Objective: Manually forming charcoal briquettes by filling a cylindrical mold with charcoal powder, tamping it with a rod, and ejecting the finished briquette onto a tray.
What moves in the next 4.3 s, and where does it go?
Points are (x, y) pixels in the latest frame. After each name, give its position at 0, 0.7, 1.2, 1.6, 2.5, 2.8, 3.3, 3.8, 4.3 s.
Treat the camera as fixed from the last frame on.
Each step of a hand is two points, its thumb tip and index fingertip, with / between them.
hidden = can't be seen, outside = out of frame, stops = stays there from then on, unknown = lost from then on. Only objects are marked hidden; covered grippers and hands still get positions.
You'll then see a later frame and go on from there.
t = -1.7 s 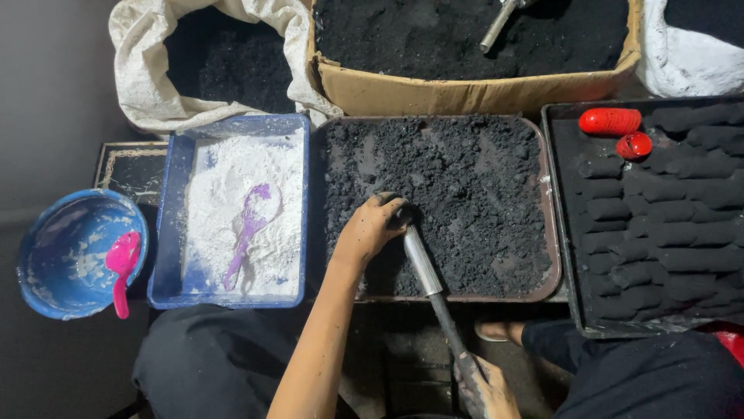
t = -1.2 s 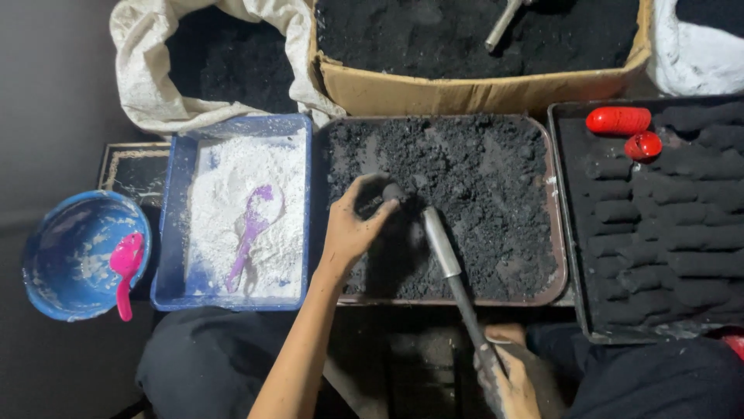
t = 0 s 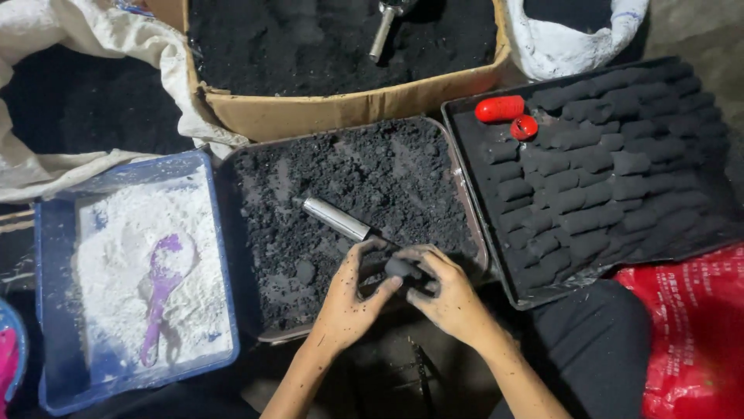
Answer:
silver cylindrical metal mold: (337, 219) (337, 219) (337, 219) (337, 219) (326, 242) (253, 215) (279, 241) (262, 261) (269, 262)
dark tamping rod: (393, 248) (393, 248) (393, 248) (393, 248) (375, 278) (449, 286) (419, 191) (425, 205) (425, 205)
black charcoal briquette: (403, 269) (584, 218) (597, 199) (597, 210) hidden hidden hidden hidden hidden
left hand: (398, 276)/(387, 243) (395, 272)/(381, 237) (395, 271)/(387, 245) (387, 269)/(382, 243) (318, 252)/(339, 236) (262, 230)/(256, 200) (292, 259)/(280, 223) (286, 264)/(276, 242) (297, 267)/(289, 252)
right hand: (407, 291)/(396, 255) (557, 224)/(585, 207) (573, 197)/(601, 193) (569, 209)/(611, 198) (425, 298)/(429, 291) (513, 316)/(517, 292) (448, 224)/(461, 220) (328, 252)/(344, 204) (352, 238)/(355, 216)

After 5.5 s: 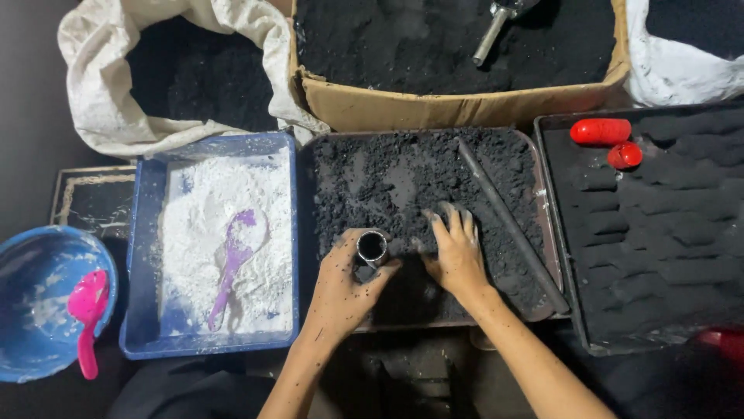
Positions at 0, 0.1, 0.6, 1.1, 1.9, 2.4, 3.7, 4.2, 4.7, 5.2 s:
silver cylindrical metal mold: (371, 249) (370, 248) (371, 249) (403, 240) (403, 240) (406, 240) (409, 235) (411, 234) (403, 239) (409, 240)
left hand: (397, 262)/(388, 237) (398, 261)/(387, 236) (397, 263)/(389, 237) (412, 260)/(410, 227) (417, 252)/(411, 230) (418, 254)/(411, 228) (413, 254)/(408, 227) (416, 252)/(407, 223) (414, 256)/(399, 224) (416, 255)/(410, 226)
right hand: (417, 249)/(428, 212) (418, 246)/(427, 215) (435, 226)/(434, 202) (466, 189)/(463, 191) (464, 198)/(460, 201) (460, 223)/(464, 214) (437, 170)/(432, 194) (406, 181)/(408, 202) (406, 256)/(392, 218) (426, 262)/(413, 209)

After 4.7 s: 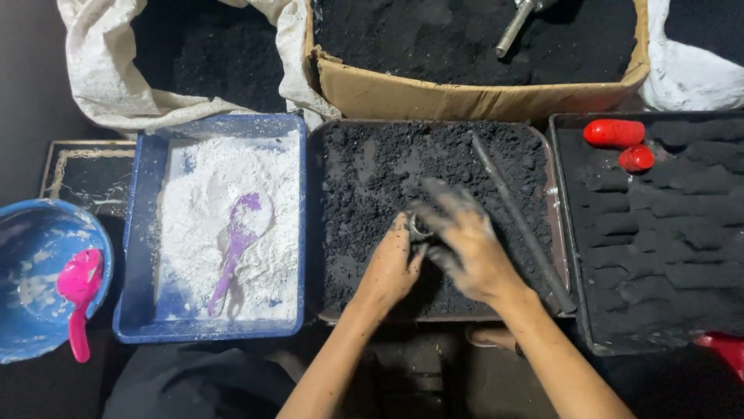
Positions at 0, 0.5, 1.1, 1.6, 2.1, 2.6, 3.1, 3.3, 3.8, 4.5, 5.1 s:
right hand: (427, 244)/(415, 204) (438, 254)/(428, 199) (461, 216)/(470, 199) (482, 161)/(465, 158) (417, 224)/(415, 205) (430, 249)/(430, 211) (425, 255)/(417, 232) (435, 263)/(425, 247) (440, 255)/(454, 189) (483, 192)/(472, 192) (459, 184)/(434, 190)

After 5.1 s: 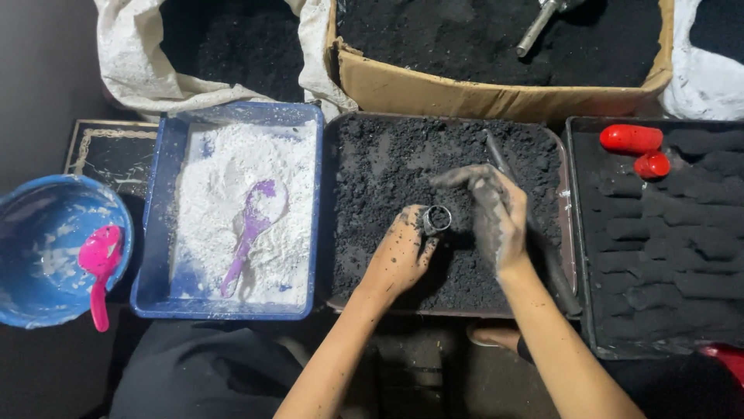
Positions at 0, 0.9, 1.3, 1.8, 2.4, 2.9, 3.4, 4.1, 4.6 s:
left hand: (435, 237)/(429, 211) (437, 234)/(439, 225) (435, 238)/(435, 216) (443, 235)/(440, 208) (435, 239)/(437, 222) (431, 238)/(429, 225) stops
right hand: (473, 181)/(448, 186) (455, 278)/(461, 263) (506, 173)/(486, 189) (465, 181)/(443, 193) (448, 252)/(437, 226) (448, 243)/(444, 249) (471, 240)/(443, 230) (460, 266)/(443, 239) (451, 263)/(435, 232)

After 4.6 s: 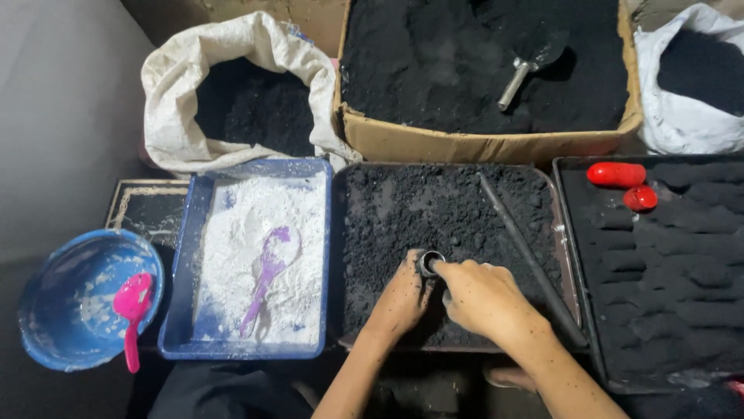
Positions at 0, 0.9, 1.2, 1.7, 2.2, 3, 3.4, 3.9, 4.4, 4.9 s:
right hand: (451, 296)/(435, 268) (454, 303)/(457, 230) (441, 299)/(435, 266) (498, 245)/(495, 244) (456, 216)/(446, 213) (453, 242)/(431, 232) (463, 292)/(452, 282) (438, 291)/(440, 280) (473, 299)/(464, 269) (455, 304)/(444, 283)

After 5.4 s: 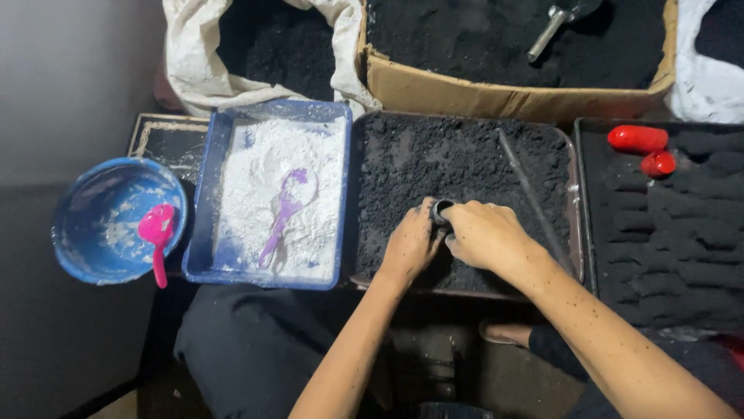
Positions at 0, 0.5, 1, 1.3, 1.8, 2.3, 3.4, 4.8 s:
dark tamping rod: (538, 212) (538, 212) (538, 223) (598, 256) (618, 208) (559, 200) (526, 178) (525, 154)
left hand: (441, 234)/(437, 212) (445, 231)/(437, 215) (442, 231)/(438, 209) (445, 232)/(439, 210) (442, 232)/(437, 206) (443, 228)/(440, 209) (463, 207)/(452, 208) (464, 213)/(454, 214)
right hand: (453, 240)/(453, 221) (507, 260)/(493, 225) (552, 283)/(557, 256) (649, 309)/(621, 260) outside/(719, 222) (560, 160)/(556, 209) (494, 153)/(526, 192) (481, 177)/(491, 164)

